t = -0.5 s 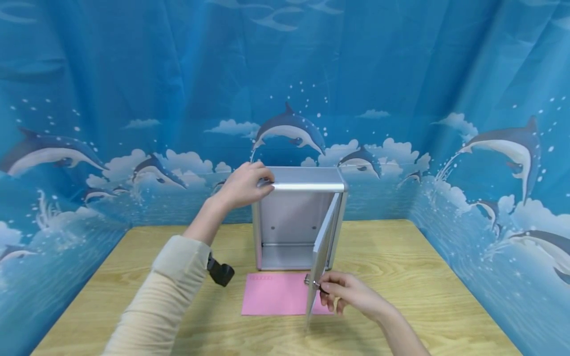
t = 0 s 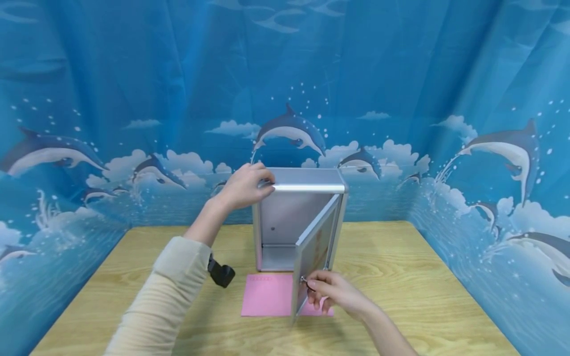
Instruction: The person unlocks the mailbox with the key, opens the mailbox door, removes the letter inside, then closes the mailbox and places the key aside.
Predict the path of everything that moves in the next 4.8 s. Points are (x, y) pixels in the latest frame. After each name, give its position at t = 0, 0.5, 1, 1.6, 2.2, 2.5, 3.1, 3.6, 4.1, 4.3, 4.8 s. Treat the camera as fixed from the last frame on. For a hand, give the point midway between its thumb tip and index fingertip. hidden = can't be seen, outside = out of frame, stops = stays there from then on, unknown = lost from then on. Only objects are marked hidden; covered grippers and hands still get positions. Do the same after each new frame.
silver mailbox door with red lettering: (316, 251) (308, 250) (301, 245) (299, 238) stops
small key with black head: (307, 283) (293, 274) (281, 262) (275, 249) (274, 241) stops
right hand: (306, 288) (291, 277) (279, 266) (271, 253) (268, 247) stops

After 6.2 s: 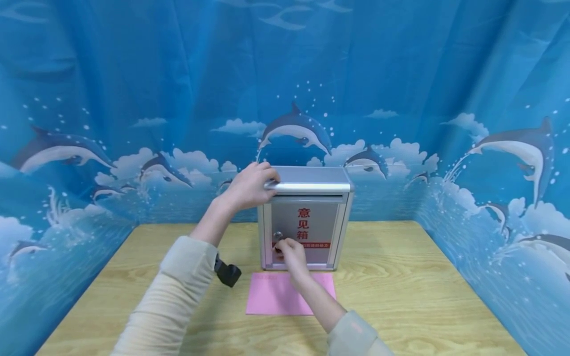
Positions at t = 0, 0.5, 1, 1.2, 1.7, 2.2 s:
small key with black head: (278, 248) (287, 264) (332, 275) (340, 280) (344, 289) (342, 291)
right hand: (274, 248) (288, 269) (332, 281) (341, 287) (345, 293) (344, 294)

